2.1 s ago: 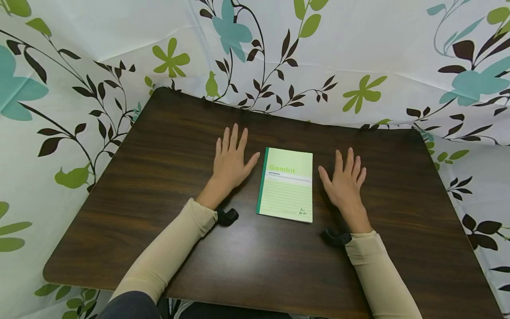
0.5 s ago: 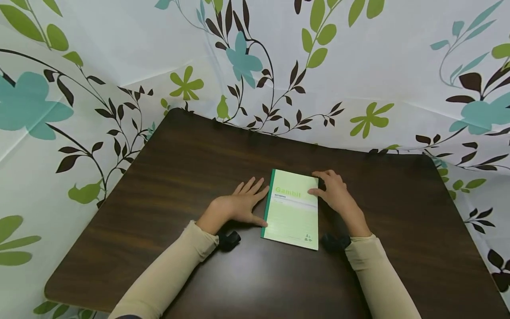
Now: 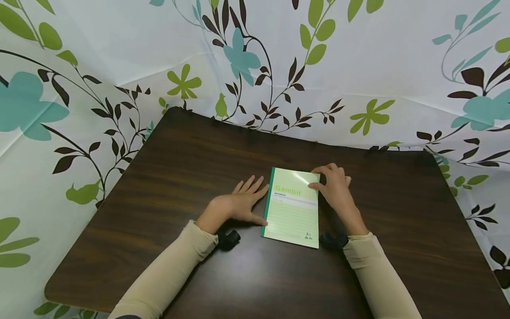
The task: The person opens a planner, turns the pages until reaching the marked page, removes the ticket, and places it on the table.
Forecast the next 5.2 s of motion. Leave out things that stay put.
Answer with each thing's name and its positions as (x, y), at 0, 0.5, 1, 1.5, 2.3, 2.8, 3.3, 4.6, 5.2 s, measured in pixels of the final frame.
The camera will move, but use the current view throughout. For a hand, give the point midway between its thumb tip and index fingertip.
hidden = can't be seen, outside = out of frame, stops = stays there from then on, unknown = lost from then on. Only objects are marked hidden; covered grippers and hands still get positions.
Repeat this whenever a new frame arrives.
green-covered lined notebook: (292, 206) (294, 206) (290, 203) (288, 202) (280, 199) (267, 199) (266, 200) (261, 199) (254, 199)
left hand: (267, 205) (268, 204) (272, 178) unknown
right hand: (311, 180) (316, 167) (310, 168) (287, 176) (307, 172) (308, 178) (308, 178) (295, 174) (267, 170)

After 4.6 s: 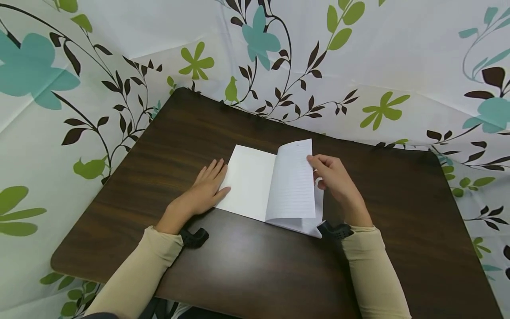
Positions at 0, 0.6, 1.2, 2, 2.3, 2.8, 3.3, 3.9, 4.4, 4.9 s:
right hand: (307, 164) (280, 158) (254, 158) (233, 167) (231, 168) (237, 175) (262, 179) (303, 176) (311, 176) (308, 177)

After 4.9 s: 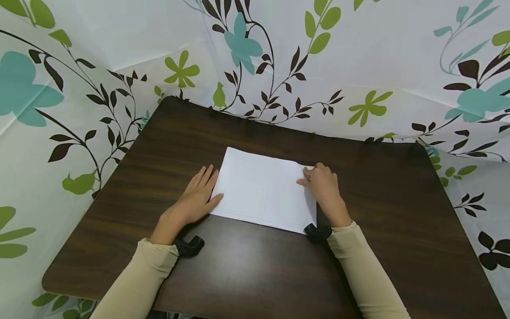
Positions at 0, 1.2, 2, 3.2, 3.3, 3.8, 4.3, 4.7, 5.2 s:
right hand: (300, 176) (304, 178) (312, 173) (303, 182) (299, 179) (276, 172) (250, 172) (232, 173) (226, 177)

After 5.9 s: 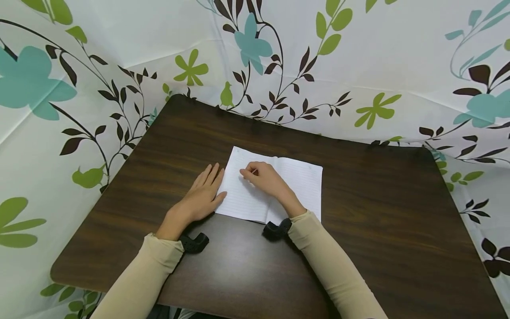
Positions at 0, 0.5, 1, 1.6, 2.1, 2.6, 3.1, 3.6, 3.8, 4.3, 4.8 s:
right hand: (239, 176) (259, 181) (288, 187) (313, 180) (310, 181) (320, 171) (322, 173) (315, 191) (316, 198) (314, 201) (310, 189)

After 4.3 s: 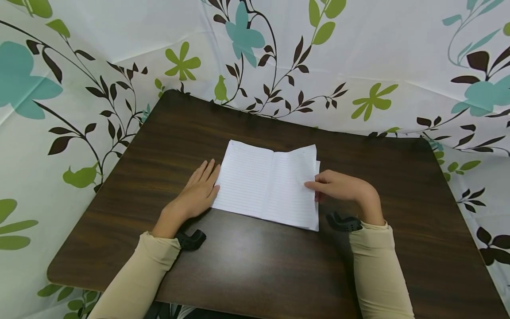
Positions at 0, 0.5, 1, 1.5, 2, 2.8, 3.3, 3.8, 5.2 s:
right hand: (311, 195) (306, 184) (296, 172) (271, 170) (245, 171) (224, 177) (222, 179) (223, 180) (270, 180)

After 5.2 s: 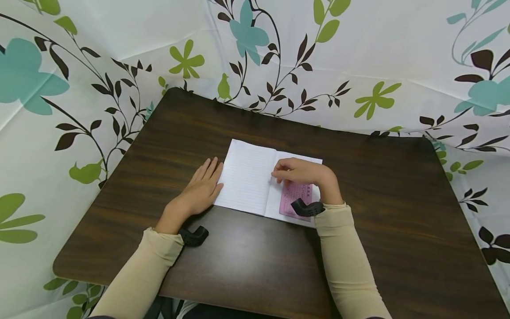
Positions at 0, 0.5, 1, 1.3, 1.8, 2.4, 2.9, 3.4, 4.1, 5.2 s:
pink paper ticket: (296, 191) (296, 191) (296, 191) (297, 189) (297, 190) (301, 191) (322, 197) (343, 201) (355, 208) (346, 215)
right hand: (273, 178) (298, 175) (310, 171) (310, 173) (310, 177) (317, 176) (336, 178) (359, 182) (369, 190) (321, 180)

